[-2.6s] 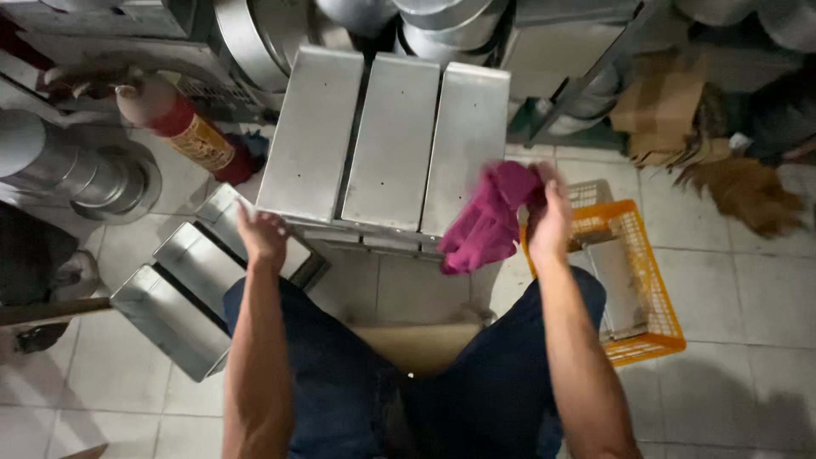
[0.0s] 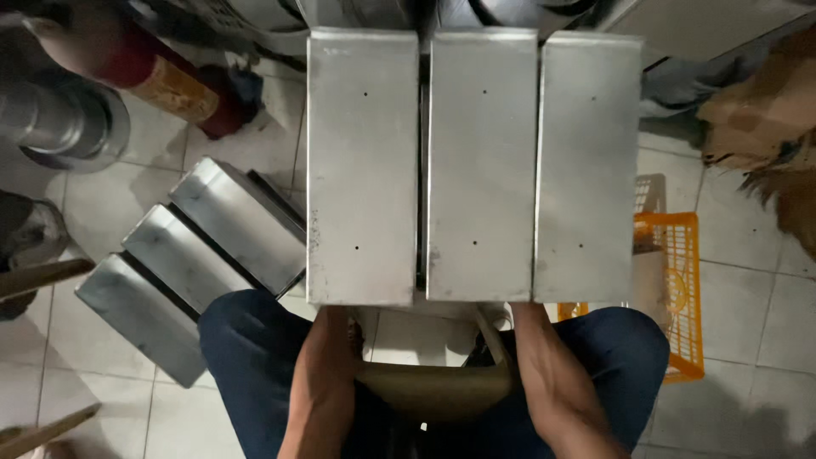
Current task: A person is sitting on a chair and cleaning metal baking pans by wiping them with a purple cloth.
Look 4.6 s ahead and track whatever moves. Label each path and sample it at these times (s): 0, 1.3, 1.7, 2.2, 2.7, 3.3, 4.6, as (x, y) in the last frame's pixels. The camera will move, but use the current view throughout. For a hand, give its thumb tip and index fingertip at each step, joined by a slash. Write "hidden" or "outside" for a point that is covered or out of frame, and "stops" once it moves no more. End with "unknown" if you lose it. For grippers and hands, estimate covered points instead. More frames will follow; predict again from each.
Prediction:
purple cloth: hidden (529, 260) (677, 314) (586, 223) (599, 237) (548, 279) (641, 286)
flat rectangular metal pan lid: (587, 168) (593, 196) (593, 196) (593, 196) (593, 196) (593, 196) (587, 241)
left hand: (321, 250)/(339, 239) (509, 310)/(505, 270) (507, 320)/(504, 269) (505, 320)/(509, 269) (502, 316)/(507, 266) (506, 318)/(515, 269) (550, 347)/(558, 335)
right hand: (534, 252)/(522, 255) (578, 311)/(566, 286) (693, 328)/(762, 320) (512, 316)/(651, 222) (547, 314)/(661, 241) (561, 305)/(538, 289) (600, 318)/(636, 287)

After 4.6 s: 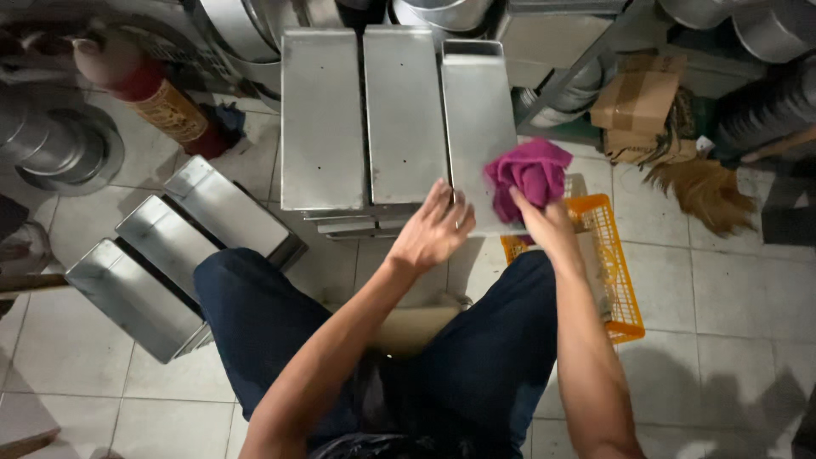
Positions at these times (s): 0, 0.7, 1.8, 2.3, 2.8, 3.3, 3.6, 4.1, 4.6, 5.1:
purple cloth: (528, 176) (528, 254) (558, 286) (611, 339) (581, 167) (470, 89) (411, 137) (386, 147) (370, 169) (364, 161)
flat rectangular metal pan lid: (482, 140) (477, 205) (501, 234) (547, 296) (474, 197) (379, 153) (368, 165) (372, 157) (380, 158) (387, 155)
left hand: (471, 225)/(476, 216) (419, 261)/(419, 238) (417, 198)/(432, 178) (424, 194)/(433, 175) (301, 176)/(353, 179) (308, 180)/(320, 194) (309, 204)/(319, 223) (314, 211)/(333, 224) (314, 209)/(331, 223) (315, 212)/(326, 221)
right hand: (501, 196)/(531, 187) (502, 271)/(526, 259) (537, 317)/(552, 296) (596, 417)/(590, 360) (568, 195)/(593, 178) (491, 111)/(508, 38) (410, 171)/(430, 107) (371, 181)/(345, 162) (349, 218)/(327, 206) (324, 205)/(302, 186)

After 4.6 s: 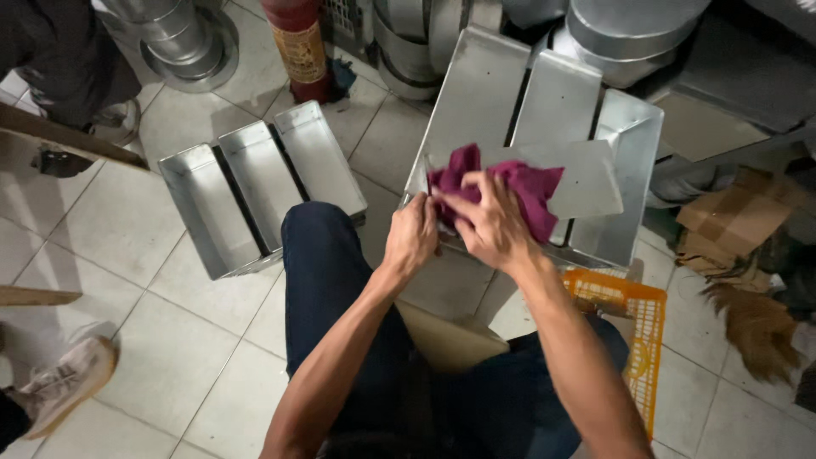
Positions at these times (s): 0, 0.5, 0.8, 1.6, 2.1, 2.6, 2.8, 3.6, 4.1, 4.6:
purple cloth: (501, 191) (502, 182) (613, 185) (586, 182) (612, 180) (576, 179) (542, 188) (497, 171) (499, 160) (524, 170)
left hand: (435, 207)/(441, 225) (431, 209)/(432, 220) (430, 211)/(425, 224) (429, 207)/(427, 221) (424, 208)/(422, 222) (422, 205)/(419, 219) (423, 203)/(422, 217) (424, 198)/(423, 214) (431, 209)/(427, 221) (441, 216)/(437, 223)
right hand: (459, 227)/(443, 208) (444, 207)/(433, 182) (576, 187)/(580, 158) (531, 178)/(556, 153) (568, 190)/(593, 172) (541, 181)/(568, 163) (487, 192)/(499, 182) (444, 198)/(437, 175) (450, 185)/(432, 162) (487, 189)/(480, 172)

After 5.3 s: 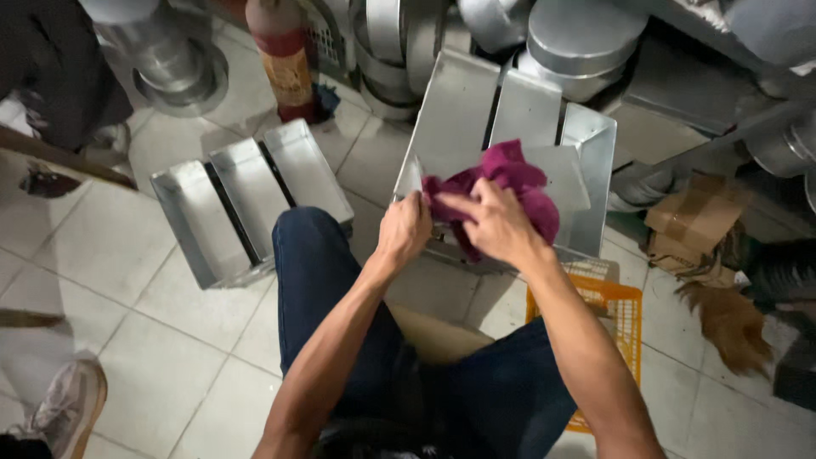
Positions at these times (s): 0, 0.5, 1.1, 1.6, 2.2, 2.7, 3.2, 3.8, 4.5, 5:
purple cloth: (500, 194) (473, 185) (510, 197) (522, 191) (508, 203) (527, 193) (527, 204) (522, 193) (532, 193) (509, 208)
right hand: (466, 230)/(445, 208) (421, 210)/(419, 179) (445, 202)/(437, 187) (454, 183)/(451, 171) (437, 203)/(430, 190) (454, 189)/(450, 176) (492, 225)/(480, 209) (464, 182)/(463, 166) (487, 177)/(494, 168) (433, 239)/(435, 208)

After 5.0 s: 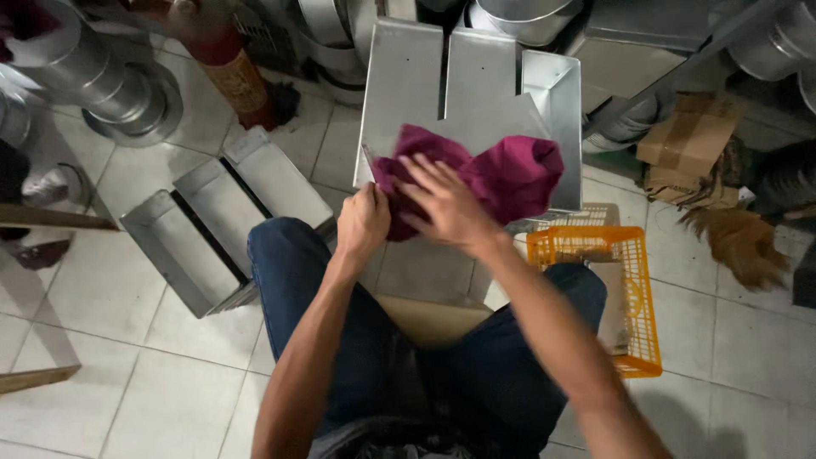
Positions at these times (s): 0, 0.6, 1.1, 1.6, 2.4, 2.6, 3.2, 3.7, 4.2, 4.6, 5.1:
purple cloth: (472, 179) (547, 166) (592, 90) (501, 142) (465, 163) (453, 167) (487, 162) (436, 174) (458, 177) (481, 172) (451, 189)
flat rectangular metal pan lid: (459, 147) (467, 192) (453, 152) (445, 168) (453, 168) (453, 166) (455, 174) (449, 168) (451, 168) stops
left hand: (382, 194)/(379, 208) (374, 166)/(381, 186) (380, 164)/(377, 186) (393, 185)/(375, 193) (393, 195)/(372, 202) (388, 199)/(371, 204) (388, 208)/(388, 221) stops
right hand: (401, 226)/(396, 194) (573, 182)/(548, 152) (644, 91)/(696, 95) (514, 166)/(504, 142) (426, 189)/(426, 176) (407, 193)/(399, 184) (458, 180)/(446, 169) (397, 197)/(380, 194) (404, 202)/(392, 190) (451, 196)/(450, 191) (422, 227)/(419, 223)

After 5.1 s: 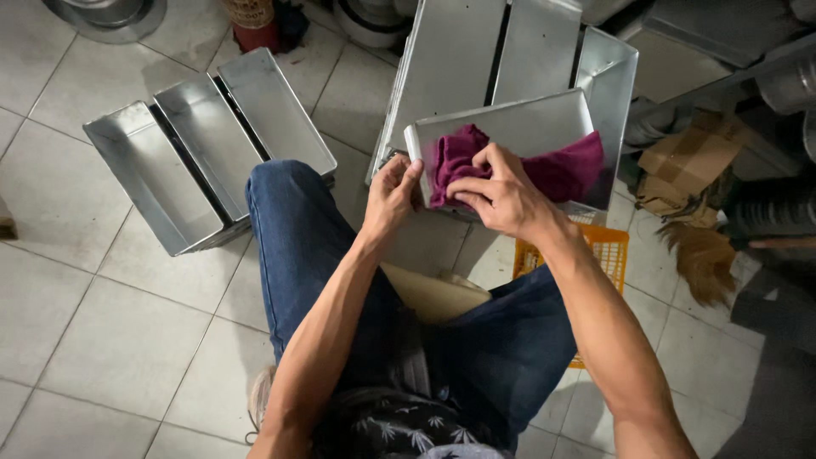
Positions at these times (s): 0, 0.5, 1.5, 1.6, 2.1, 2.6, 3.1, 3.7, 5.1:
purple cloth: (497, 166) (490, 175) (493, 170) (491, 172) (488, 173) (611, 146) (530, 119) (543, 113) (441, 132)
flat rectangular metal pan lid: (502, 147) (504, 149) (506, 148) (505, 147) (509, 145) (499, 150) (477, 154) (481, 150) (486, 140)
left hand: (422, 171)/(420, 184) (415, 170)/(415, 179) (417, 168)/(418, 181) (417, 168)/(417, 181) (424, 167)/(420, 183) (416, 168)/(414, 184) (420, 176)/(424, 171) (423, 174)/(424, 168) (423, 173)/(417, 176)
right hand: (457, 201)/(454, 196) (417, 226)/(422, 217) (436, 209)/(447, 200) (432, 212)/(440, 204) (439, 207)/(444, 203) (609, 121)/(620, 141) (529, 156)/(542, 111) (550, 137)/(557, 122) (452, 160)/(456, 146)

